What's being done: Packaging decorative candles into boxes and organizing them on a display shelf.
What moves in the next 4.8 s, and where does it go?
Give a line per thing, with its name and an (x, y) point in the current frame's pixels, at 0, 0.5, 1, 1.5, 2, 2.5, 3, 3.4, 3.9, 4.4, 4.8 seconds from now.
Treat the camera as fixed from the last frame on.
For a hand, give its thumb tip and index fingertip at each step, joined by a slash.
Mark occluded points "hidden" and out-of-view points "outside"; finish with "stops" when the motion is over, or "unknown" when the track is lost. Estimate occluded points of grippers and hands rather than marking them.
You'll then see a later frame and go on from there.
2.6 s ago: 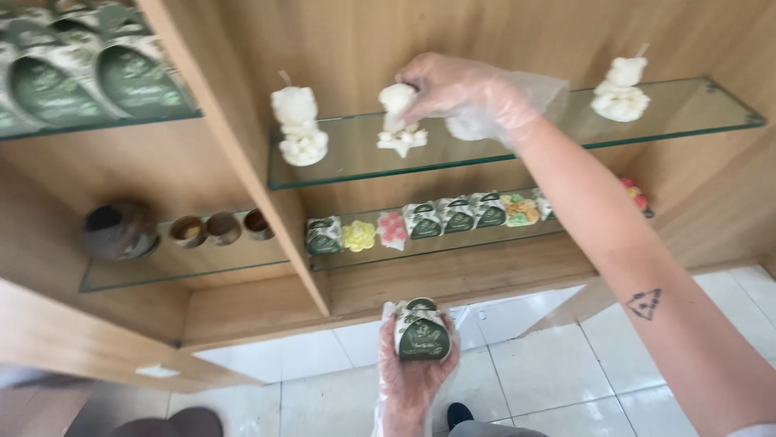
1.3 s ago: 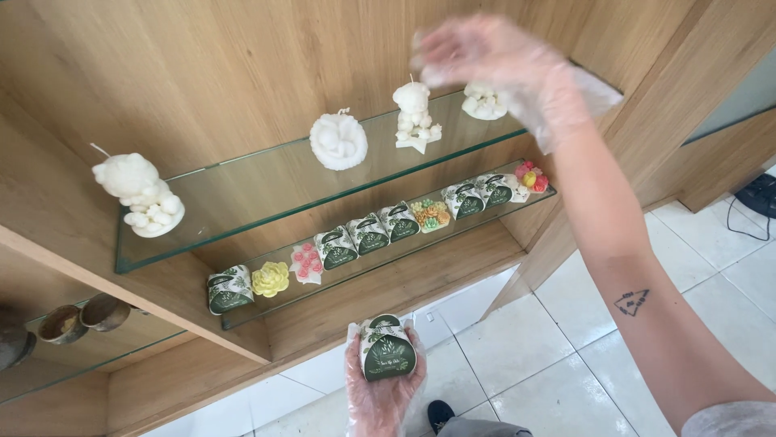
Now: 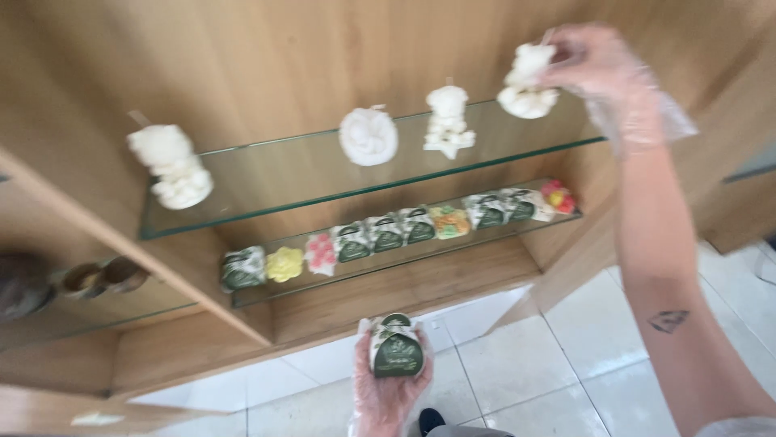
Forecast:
white bear candle with round base: (530, 83) (301, 122) (256, 155) (255, 157) (247, 157) stops
round white sculpted candle: (369, 136) (369, 136) (369, 136) (369, 136) (369, 136) (366, 135) (362, 132) (388, 123) outside outside hidden
green and white leaf-print gift box: (396, 347) (376, 352) (336, 370) (341, 365) (357, 357) (391, 345) (400, 323) (406, 309) (403, 285) (389, 230) (377, 213)
left hand: (362, 332)/(402, 322) (335, 337)/(372, 329) (290, 366)/(333, 345) (297, 358)/(339, 341) (316, 344)/(358, 333) (362, 320)/(387, 320) (372, 302)/(405, 308) (377, 291)/(386, 286) (366, 262)/(419, 257) (344, 212)/(396, 199) (328, 202)/(369, 188)
right hand: (535, 80)/(534, 55) (315, 118)/(306, 77) (260, 152)/(250, 127) (260, 159)/(250, 131) (371, 135)/(343, 82) (373, 164)/(352, 109) (361, 173)/(349, 118) (392, 162)/(342, 83) outside outside (385, 148)/(378, 115)

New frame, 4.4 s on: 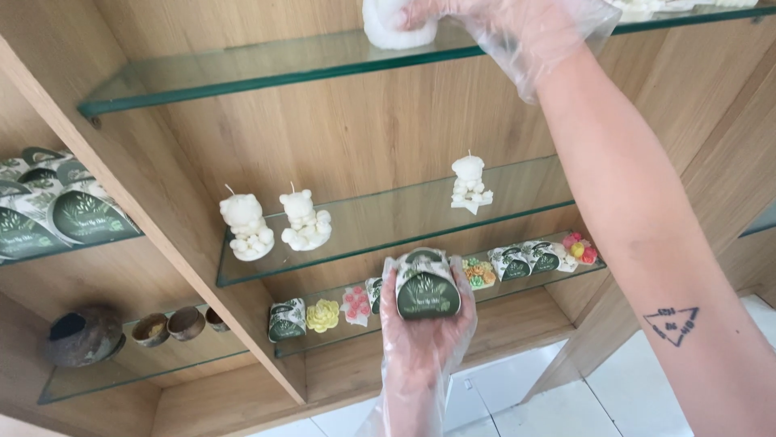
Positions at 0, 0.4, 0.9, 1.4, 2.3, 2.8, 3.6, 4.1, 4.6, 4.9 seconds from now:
green and white leaf-print gift box: (426, 285) (412, 270) (386, 233) (359, 215) stops
left hand: (388, 270)/(431, 258) (373, 261)/(408, 249) (369, 293)/(412, 279) (356, 323)/(390, 310) (354, 344)/(382, 330) (345, 363)/(372, 348) (358, 394)/(385, 380) (365, 391)/(391, 381) (364, 393)/(391, 381) (371, 387)/(398, 375)
right hand: (413, 62)/(400, 20) (425, 215)/(419, 191) (391, 215)/(386, 206) (363, 192)/(360, 186) (306, 211)/(306, 180) unknown

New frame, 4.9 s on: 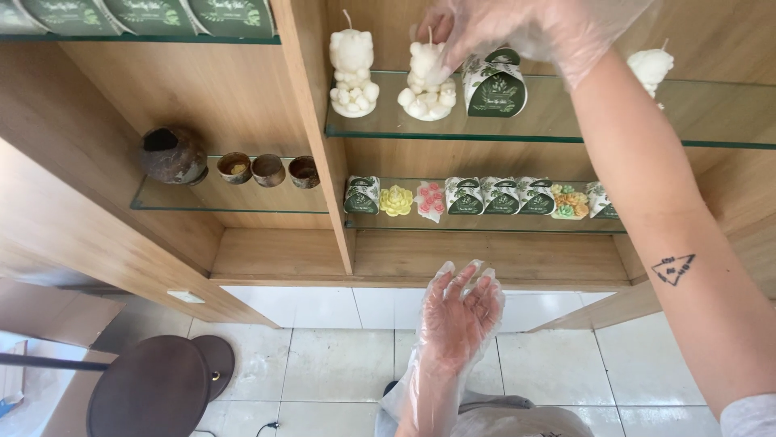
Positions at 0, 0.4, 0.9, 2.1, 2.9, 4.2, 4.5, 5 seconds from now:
white bear candle with round base: (428, 81) (425, 81) (408, 75) stops
green and white leaf-print gift box: (495, 85) (495, 85) (495, 85) (495, 85) (495, 85) (474, 78) stops
left hand: (446, 271)/(472, 268) (460, 271)/(485, 272) (452, 273)/(479, 272) (457, 273)/(483, 274) (459, 274)/(486, 274) (465, 274)/(490, 276) (465, 274)/(489, 278) (473, 282)/(496, 290)
right hand: (438, 65)/(420, 33) (434, 82)/(424, 43) (410, 75)/(407, 46) (415, 76)/(417, 54) (413, 75)/(412, 52) (486, 114)/(477, 30) (483, 118)/(475, 30) (530, 121)/(555, 2)

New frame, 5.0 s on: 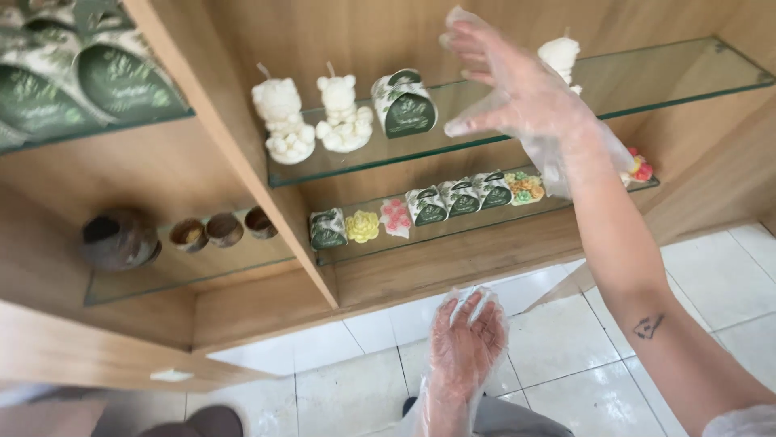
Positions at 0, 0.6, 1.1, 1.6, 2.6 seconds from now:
left hand: (453, 297)/(477, 297) (602, 315)/(624, 326) outside unknown
right hand: (463, 138)/(456, 27) outside outside outside outside

